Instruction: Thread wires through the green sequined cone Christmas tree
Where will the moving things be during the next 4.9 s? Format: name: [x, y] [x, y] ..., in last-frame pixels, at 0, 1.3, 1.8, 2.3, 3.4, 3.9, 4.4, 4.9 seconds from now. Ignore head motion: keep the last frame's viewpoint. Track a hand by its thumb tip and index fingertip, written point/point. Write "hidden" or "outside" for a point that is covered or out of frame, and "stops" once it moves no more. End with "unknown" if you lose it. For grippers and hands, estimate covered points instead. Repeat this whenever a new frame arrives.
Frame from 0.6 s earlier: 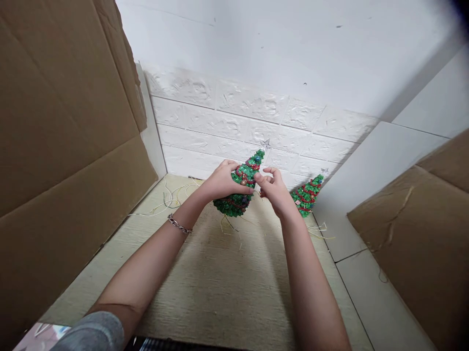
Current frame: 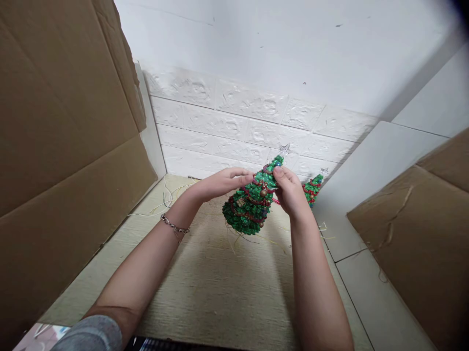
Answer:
green sequined cone Christmas tree: [254, 198] [195, 128] [159, 107] [196, 135] [233, 173] [235, 175] [233, 170] [233, 167]
thin yellow wire: hidden [179, 197] [170, 202] [206, 187] [280, 199] [282, 209] [261, 210] [249, 194]
left hand: [258, 179]/[261, 184] [206, 153]/[186, 113] [183, 139]/[152, 99] [211, 148]/[195, 123] [242, 177]/[237, 160] [245, 180]/[238, 162] [244, 174]/[237, 160] [244, 170]/[235, 157]
right hand: [273, 166]/[266, 175] [230, 192]/[230, 191] [181, 209]/[187, 209] [226, 192]/[225, 194] [282, 169]/[286, 178] [289, 173]/[287, 185] [260, 179]/[264, 193] [255, 179]/[252, 188]

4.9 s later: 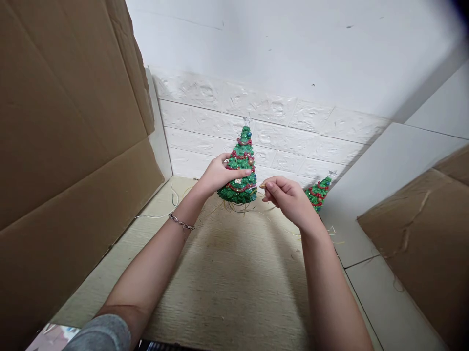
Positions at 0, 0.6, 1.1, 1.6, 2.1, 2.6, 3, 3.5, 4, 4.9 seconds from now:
green sequined cone Christmas tree: [240, 169] [246, 171] [247, 170] [249, 172] [245, 170] [247, 169] [247, 167] [236, 160] stops
thin yellow wire: [265, 198] [270, 186] [271, 189] [271, 189] [270, 191] [268, 188] [267, 185] [260, 178] stops
left hand: [252, 171]/[242, 158] [257, 179]/[249, 161] [258, 180]/[250, 160] [258, 183]/[249, 160] [258, 173]/[247, 158] [259, 176]/[248, 158] [257, 175]/[245, 156] [248, 160]/[235, 152] [250, 165]/[236, 151] [248, 168]/[234, 150]
right hand: [264, 181]/[260, 190] [260, 182]/[259, 186] [260, 184]/[261, 190] [262, 185]/[262, 190] [259, 183]/[260, 190] [258, 183]/[255, 188] [263, 182]/[257, 184] [256, 180]/[258, 178] [262, 179]/[259, 184] [264, 180]/[263, 184]

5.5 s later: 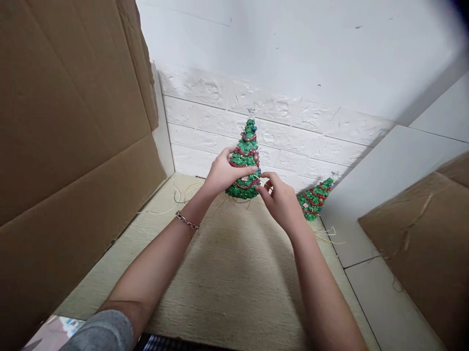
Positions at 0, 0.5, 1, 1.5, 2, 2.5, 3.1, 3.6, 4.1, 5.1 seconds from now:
green sequined cone Christmas tree: [245, 162] [239, 158] [251, 169] [249, 166] [249, 167] [218, 146] [229, 157] [231, 160] stops
thin yellow wire: [262, 184] [265, 179] [265, 183] [266, 182] [270, 179] hidden hidden hidden hidden hidden
thin yellow wire: hidden hidden hidden hidden hidden hidden [245, 195] [258, 187] [246, 182] [240, 185]
left hand: [254, 172]/[243, 151] [251, 163]/[234, 147] [260, 178]/[250, 157] [258, 174]/[248, 155] [259, 174]/[248, 156] [226, 154]/[211, 137] [240, 159]/[224, 145] [241, 159]/[230, 152] [245, 163]/[235, 156] [243, 162]/[227, 153]
right hand: [258, 187]/[257, 179] [273, 181]/[271, 184] [261, 185]/[259, 182] [263, 181]/[264, 183] [278, 171]/[277, 183] [258, 193]/[253, 192] [238, 189]/[238, 190] [270, 167]/[267, 168] [246, 179]/[245, 182] [243, 183]/[244, 189]

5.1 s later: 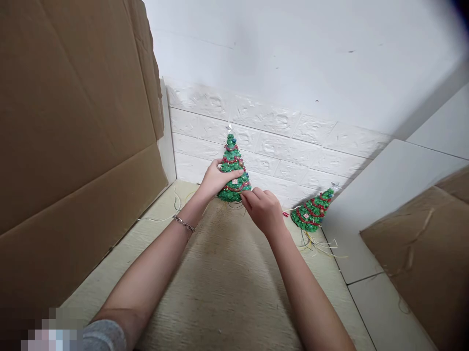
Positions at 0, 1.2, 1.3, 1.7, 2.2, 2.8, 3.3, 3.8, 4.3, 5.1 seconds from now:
green sequined cone Christmas tree: [233, 172] [233, 168] [236, 170] [228, 165] [228, 167] [229, 166] [230, 166] [235, 169] [226, 163] [235, 167]
thin yellow wire: [241, 194] [245, 190] [246, 192] [246, 194] [247, 185] [248, 187] [248, 188] [248, 188] [246, 188] [248, 194]
left hand: [244, 172]/[229, 162] [242, 174]/[228, 159] [244, 176]/[231, 161] [237, 161]/[223, 155] [233, 158]/[223, 157] [235, 159]/[225, 156] [237, 159]/[226, 156] [244, 163]/[231, 158] [234, 156]/[222, 153] [245, 164]/[230, 157]
right hand: [244, 193]/[245, 199] [248, 195]/[239, 186] [247, 195]/[240, 186] [240, 197]/[243, 185] [252, 189]/[250, 191] [249, 197]/[252, 183] [252, 193]/[253, 198] [249, 190]/[248, 194] [254, 200]/[251, 198] [248, 192]/[251, 196]

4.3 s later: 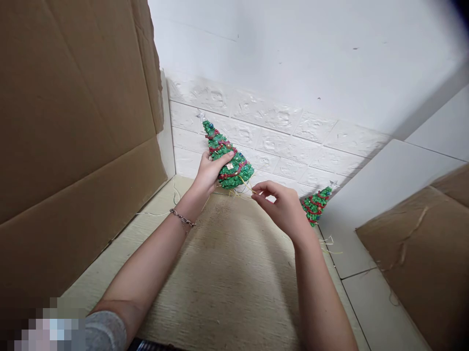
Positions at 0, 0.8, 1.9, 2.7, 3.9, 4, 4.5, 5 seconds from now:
green sequined cone Christmas tree: [226, 159] [235, 163] [235, 164] [253, 161] [236, 174] [239, 174] [224, 164] hidden
thin yellow wire: [245, 183] [247, 190] [252, 194] [254, 209] [243, 206] [245, 205] [217, 206] [185, 210]
left hand: [235, 152]/[222, 149] [246, 160]/[230, 152] [244, 157]/[232, 153] [248, 161]/[244, 153] [243, 161]/[244, 167] [242, 159]/[245, 165] [235, 163]/[224, 154] unknown
right hand: [254, 196]/[251, 193] [248, 188]/[250, 192] [255, 190]/[255, 181] [259, 192]/[261, 185] [251, 190]/[257, 181] [250, 187]/[267, 170] [220, 194]/[219, 194] [184, 207]/[182, 207]

